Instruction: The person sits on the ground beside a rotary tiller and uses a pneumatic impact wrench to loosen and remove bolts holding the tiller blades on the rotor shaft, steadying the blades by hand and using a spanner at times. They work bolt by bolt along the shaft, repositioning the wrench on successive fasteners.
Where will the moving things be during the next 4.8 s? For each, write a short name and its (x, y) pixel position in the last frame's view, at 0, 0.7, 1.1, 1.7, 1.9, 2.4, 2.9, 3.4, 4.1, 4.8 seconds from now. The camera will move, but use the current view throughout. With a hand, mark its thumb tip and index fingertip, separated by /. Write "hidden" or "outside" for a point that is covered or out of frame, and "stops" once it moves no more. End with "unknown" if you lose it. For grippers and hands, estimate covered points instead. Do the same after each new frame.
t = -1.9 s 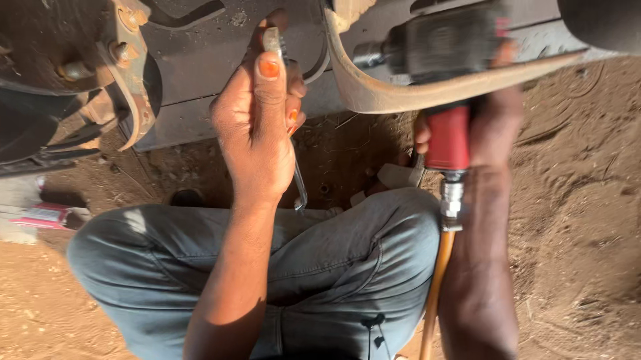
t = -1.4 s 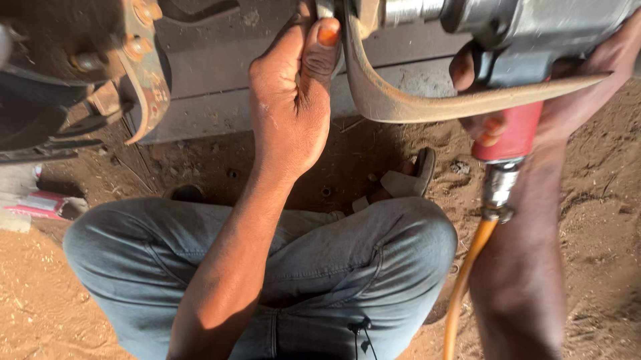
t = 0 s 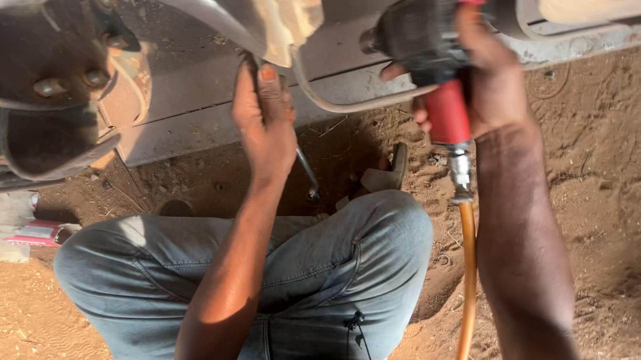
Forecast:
pneumatic impact wrench with red grip and air hose: (433, 62) (500, 112) (385, 217) (210, 258) (171, 206) outside outside hidden (18, 111) (386, 173)
steel ring spanner: (298, 152) (234, 47) (26, 177) (117, 169) (150, 146) (187, 110) (192, 174) outside outside outside
left hand: (273, 75)/(280, 54) (245, 53)/(248, 35) (27, 184)/(6, 131) (117, 168)/(103, 138) (155, 145)/(135, 116) (194, 113)/(169, 88) (197, 169)/(179, 143) unknown
right hand: (480, 16)/(413, 13) (514, 114)/(504, 96) (492, 216)/(372, 164) (325, 234)/(155, 231) (271, 168)/(103, 170) outside outside unknown

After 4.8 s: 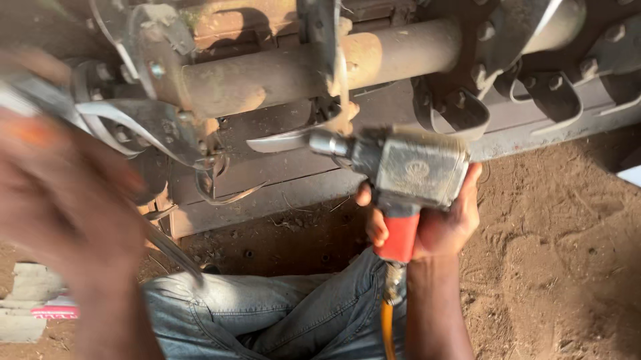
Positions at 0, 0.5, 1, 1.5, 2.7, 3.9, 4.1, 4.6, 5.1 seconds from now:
pneumatic impact wrench with red grip and air hose: (411, 178) (413, 192) (419, 133) (417, 121) (428, 117) (420, 139) (417, 140) (409, 127) (402, 135)
steel ring spanner: (140, 220) (319, 214) (311, 177) (339, 192) (326, 201) (330, 216) (330, 220) (328, 218) (326, 217)
left hand: (68, 180)/(86, 173) (313, 162)/(317, 159) (312, 143)/(313, 130) (332, 139)/(340, 129) (328, 138)/(335, 127) (327, 149)/(336, 137) (325, 152)/(333, 145) (320, 157)/(326, 155) (319, 154)/(323, 170)
right hand: (483, 169)/(389, 146) (451, 185)/(399, 179) (456, 124)/(400, 122) (449, 98)/(396, 110) (462, 93)/(400, 107) (457, 123)/(404, 129) (452, 129)/(401, 136) (438, 107)/(388, 121) (438, 117)/(389, 143)

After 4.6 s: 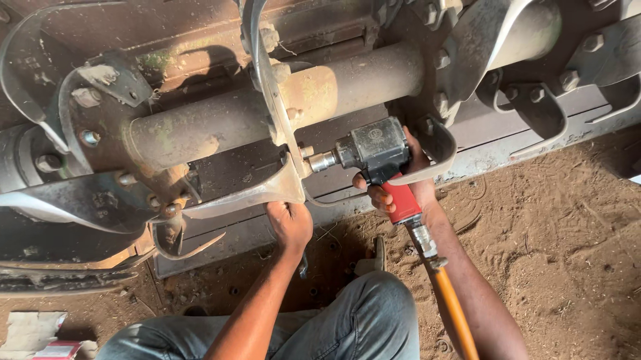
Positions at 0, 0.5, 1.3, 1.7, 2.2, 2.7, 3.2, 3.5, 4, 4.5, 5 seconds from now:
pneumatic impact wrench with red grip and air hose: (381, 152) (377, 159) (374, 159) (376, 158) (376, 149) (378, 153) (393, 157) (380, 158) (368, 153) (373, 155) (375, 155)
steel ring spanner: (302, 255) (302, 252) (295, 225) (295, 225) (295, 225) (295, 225) (295, 225) (295, 225) (293, 224) (309, 263) (304, 266)
left hand: (292, 189)/(298, 186) (292, 185)/(298, 201) (294, 202)/(290, 194) (345, 174)/(340, 172) (333, 157)/(328, 153) (321, 171)/(322, 167) (340, 175)/(321, 175) (329, 164)/(328, 154) (291, 217)/(288, 205) (291, 181)/(301, 181) (291, 189)/(296, 194)
right hand: (409, 129)/(358, 147) (411, 138)/(366, 168) (389, 132)/(380, 161) (395, 134)/(379, 151) (379, 146)/(381, 134) (381, 150)/(390, 138) (404, 157)/(416, 157) (389, 156)/(391, 152) (370, 165)/(403, 127) (359, 182)/(403, 140) (361, 185)/(403, 141)

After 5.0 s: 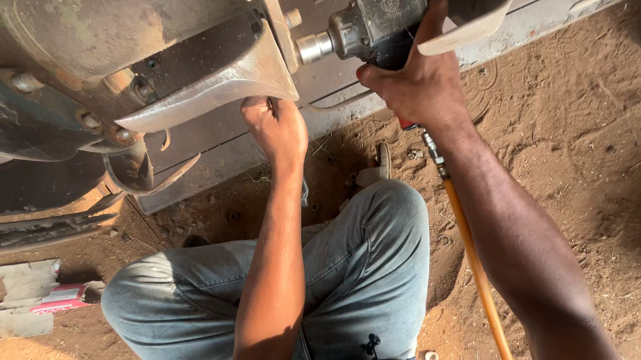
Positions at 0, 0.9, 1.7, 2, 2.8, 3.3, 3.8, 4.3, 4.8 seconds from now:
pneumatic impact wrench with red grip and air hose: (386, 28) (396, 54) (454, 18) (420, 53) (362, 39) (360, 43) (355, 33) (374, 37) (354, 38)
steel ring spanner: (303, 180) (276, 169) (265, 125) (279, 159) (284, 141) (289, 143) (287, 148) (287, 150) (282, 147)
tiller rotor shaft with curved blades: (250, 10) (250, 10) outside outside stops
left hand: (277, 87)/(285, 95) (239, 76)/(252, 93) outside (258, 74)/(268, 75) (270, 74)/(288, 70) (274, 72)/(285, 55) (272, 70)/(282, 56) (269, 73)/(287, 72) (244, 74)/(264, 85)
right hand: (367, 73)/(425, 1) (396, 87)/(443, 42) (458, 45)/(474, 9) (420, 76)/(438, 46) (337, 73)/(390, 20) (336, 72)/(379, 31) (346, 73)/(388, 27) (355, 68)/(409, 18) (341, 73)/(391, 4)

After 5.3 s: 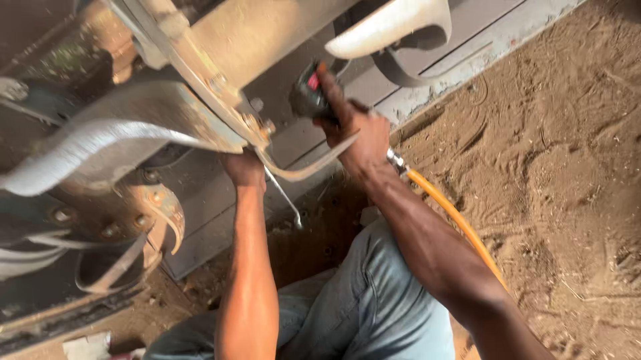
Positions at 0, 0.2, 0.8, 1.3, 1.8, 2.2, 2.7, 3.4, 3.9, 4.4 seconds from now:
pneumatic impact wrench with red grip and air hose: (312, 95) (310, 99) (300, 102) (332, 82) (341, 93) (363, 126) (381, 249) (234, 335) (248, 303) (232, 326)
steel ring spanner: (278, 188) (278, 183) (279, 182) (281, 180) (283, 184) (274, 196) (247, 248) (270, 249) (322, 292) (312, 245)
left hand: (235, 127)/(241, 120) (246, 120)/(246, 111) (254, 120)/(259, 119) (254, 122)/(264, 124) (256, 124)/(265, 122) (223, 133)/(226, 121) (292, 307)/(279, 247) (248, 352)/(235, 323) (263, 314)/(247, 288) (249, 341)/(228, 317)
right hand: (317, 123)/(329, 71) (315, 124)/(327, 71) (304, 126)/(306, 80) (326, 105)/(351, 56) (345, 106)/(346, 89) (360, 144)/(377, 99) (399, 226)/(384, 259) (316, 277)/(310, 265) (353, 322)/(357, 300) (336, 267)/(333, 258)

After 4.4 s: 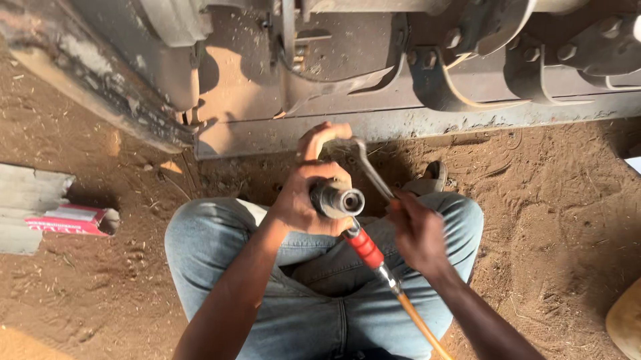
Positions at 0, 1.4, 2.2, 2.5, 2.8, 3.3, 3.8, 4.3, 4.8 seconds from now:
pneumatic impact wrench with red grip and air hose: (338, 203) (328, 280) (396, 154) (382, 141) (373, 107) (377, 103) (339, 55) (337, 53) (342, 50)
steel ring spanner: (379, 182) (335, 217) (263, 278) (270, 270) (244, 201) (253, 141) (260, 149) (254, 127) (252, 128)
left hand: (346, 223)/(341, 193) (347, 284)/(351, 242) (269, 245)/(248, 217) (274, 227)/(270, 203) (216, 123)/(220, 101) (245, 55)/(240, 55) (243, 66)/(238, 63) (244, 72)/(238, 66) (240, 73)/(234, 66)
right hand: (397, 208)/(391, 200) (338, 260)/(310, 260) (387, 182)/(399, 149) (384, 170)/(357, 156) (414, 112)/(353, 114) (419, 100)/(358, 101) (377, 35)/(336, 37) (367, 32)/(322, 38) (369, 28)/(334, 40)

